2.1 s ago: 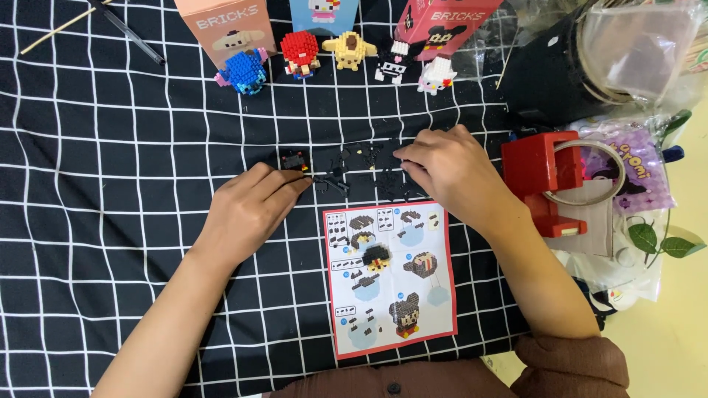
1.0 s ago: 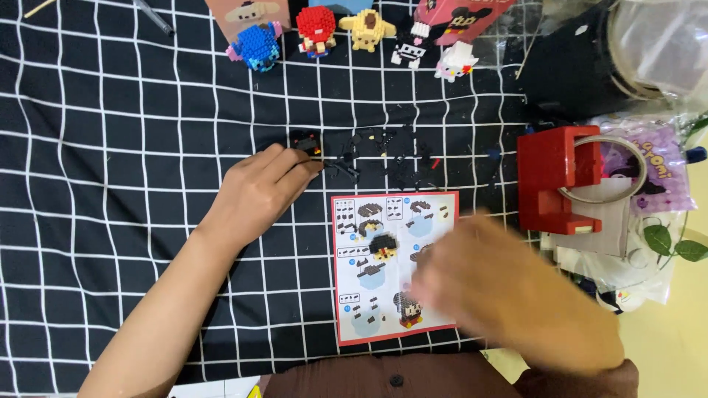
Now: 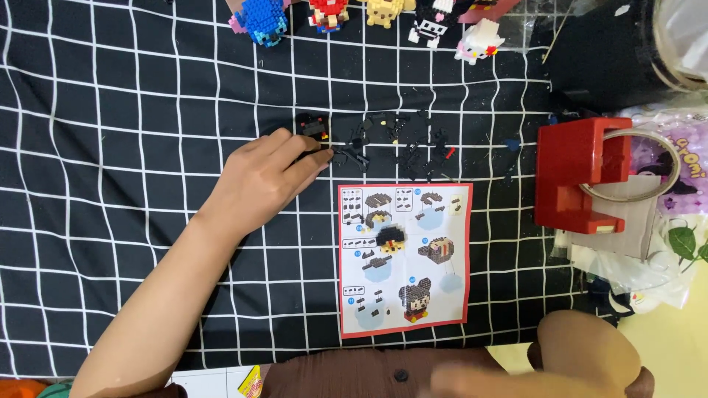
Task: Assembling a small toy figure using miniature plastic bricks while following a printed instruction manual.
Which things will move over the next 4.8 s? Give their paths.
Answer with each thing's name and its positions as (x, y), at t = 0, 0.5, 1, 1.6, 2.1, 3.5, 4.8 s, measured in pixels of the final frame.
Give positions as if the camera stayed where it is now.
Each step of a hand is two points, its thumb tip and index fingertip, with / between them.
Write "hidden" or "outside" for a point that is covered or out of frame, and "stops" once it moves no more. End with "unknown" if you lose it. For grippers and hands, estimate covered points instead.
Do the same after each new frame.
left hand: (323, 160)/(323, 162) (326, 161)/(328, 161) (333, 168)/(335, 154) (327, 167)/(327, 159) (321, 163)/(317, 158) (320, 169)/(320, 162) (322, 170)/(322, 174)
right hand: (445, 299)/(453, 306) (420, 125)/(414, 124) (399, 133)/(395, 131) (378, 123)/(363, 122) (367, 134)/(359, 133) (376, 142)/(371, 139) (443, 121)/(437, 123)

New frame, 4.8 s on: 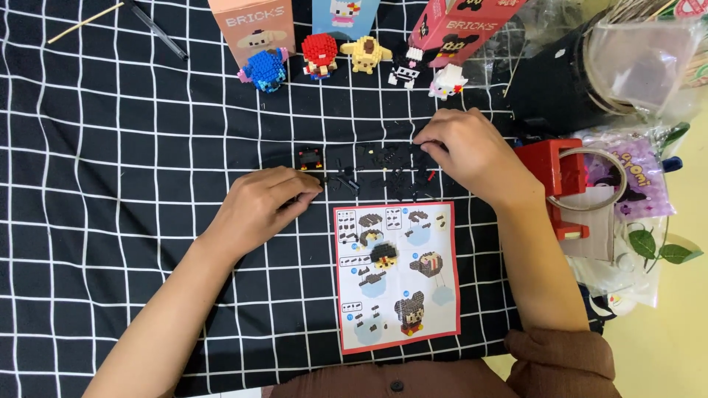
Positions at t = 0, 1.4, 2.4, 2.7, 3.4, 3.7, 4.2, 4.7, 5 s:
small black brick: hidden hidden hidden hidden (406, 212) (370, 219) (365, 223) hidden hidden
left hand: (319, 192)/(319, 195) (329, 208)/(322, 211) (349, 250)/(344, 236) (349, 251)/(344, 235) (344, 261)/(331, 230) (345, 263)/(328, 230) (343, 263)/(328, 230) (344, 266)/(323, 226) (340, 266)/(338, 212)
right hand: (424, 146)/(419, 149) (429, 160)/(428, 168) (429, 171)/(425, 178) (422, 182)/(417, 184) (412, 214)/(404, 213) (381, 222)/(378, 225) (374, 220)/(378, 226) (437, 165)/(422, 157) (432, 166)/(419, 166)

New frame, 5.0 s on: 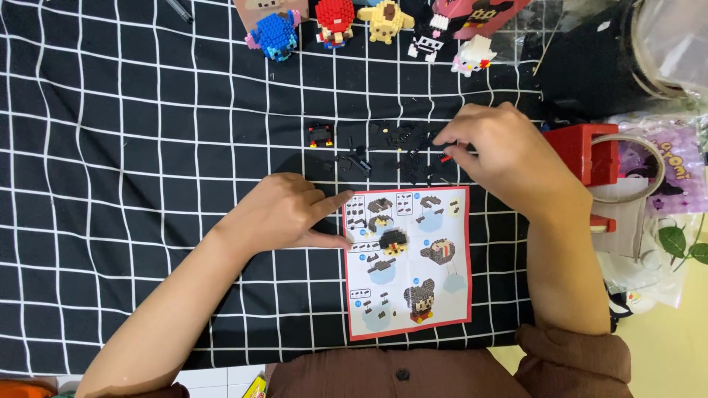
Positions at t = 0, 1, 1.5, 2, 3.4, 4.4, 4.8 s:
thin black brick: hidden (430, 183) (420, 197) hidden hidden hidden hidden
left hand: (348, 249)/(348, 192) (350, 247)/(346, 203) stops
right hand: (451, 147)/(436, 146) (438, 188)/(434, 188) (426, 198)/(428, 208) (427, 164)/(428, 173) (438, 144)/(433, 147) (444, 141)/(440, 135) (441, 140)/(436, 142)

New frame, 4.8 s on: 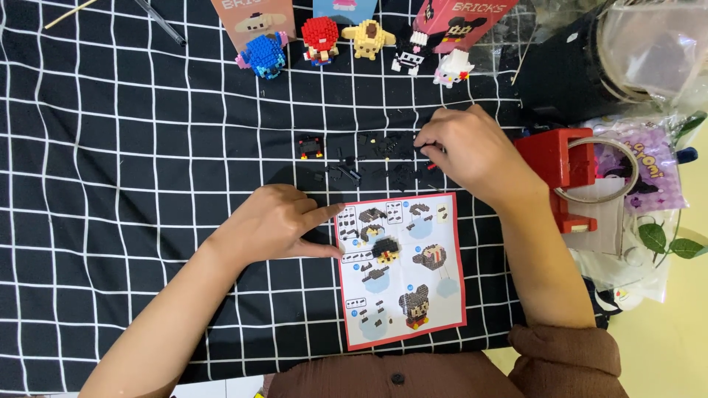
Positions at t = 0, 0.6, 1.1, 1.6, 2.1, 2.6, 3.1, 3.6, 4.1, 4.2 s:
left hand: (341, 254)/(334, 213) (341, 255)/(334, 213) (342, 256)/(336, 212) (342, 256)/(335, 212) (345, 255)/(337, 210) (349, 271)/(343, 210) (343, 269)/(333, 210) (320, 201)/(318, 175) (319, 179)/(319, 171) (319, 178)/(319, 172)
right hand: (428, 148)/(422, 150) (436, 140)/(429, 139) (445, 131)/(446, 144) (440, 139)/(446, 151) (447, 167)/(446, 175) (426, 169)/(427, 175) (401, 179)/(400, 179) (416, 222)/(409, 224) stops

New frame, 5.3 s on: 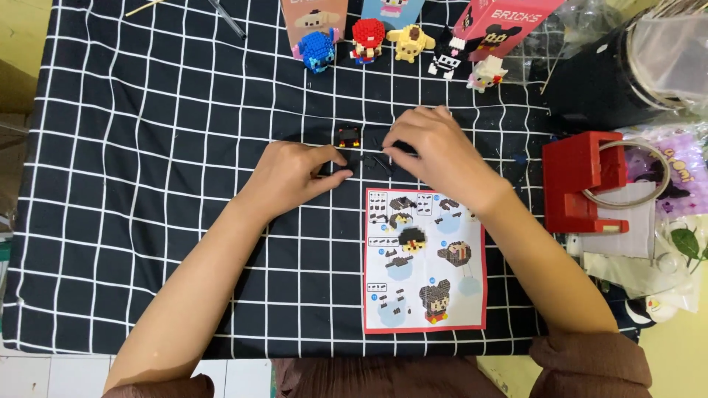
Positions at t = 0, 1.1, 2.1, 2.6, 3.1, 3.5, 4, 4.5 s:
left hand: (344, 172)/(341, 166) (364, 199)/(361, 180) (376, 255)/(369, 205) (381, 245)/(371, 212) (372, 261)/(366, 209) (371, 260)/(369, 208) (375, 260)/(366, 215) (376, 258)/(365, 213)
right hand: (389, 151)/(388, 151) (443, 205)/(438, 202) (425, 219)/(409, 207) (405, 225)/(393, 221) (391, 235)/(385, 231) (420, 233)/(401, 226) (422, 230)/(401, 224) (443, 209)/(437, 214)

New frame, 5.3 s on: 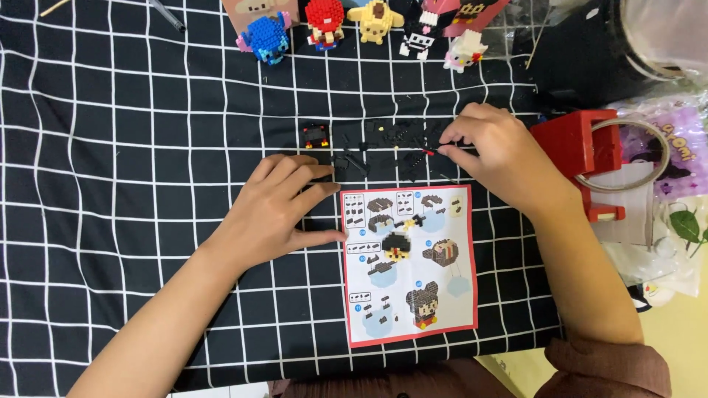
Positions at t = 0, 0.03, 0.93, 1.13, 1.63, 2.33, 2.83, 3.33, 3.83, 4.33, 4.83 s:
left hand: (346, 232)/(337, 190) (347, 233)/(337, 191) (351, 243)/(337, 190) (351, 245)/(339, 183) (347, 207)/(344, 161) (337, 169)/(335, 169) (367, 239)/(357, 238) (355, 248)/(349, 216) (319, 192)/(316, 175) (322, 192)/(314, 169) (322, 185)/(326, 168)
right hand: (448, 150)/(447, 145) (449, 151)/(448, 146) (379, 242)/(368, 230) (405, 168)/(398, 158) (388, 171)/(380, 163) (407, 165)/(401, 162) (417, 164)/(410, 157) (420, 160)/(416, 153) (423, 173)/(413, 166) (429, 167)/(422, 154) (430, 153)/(428, 151)

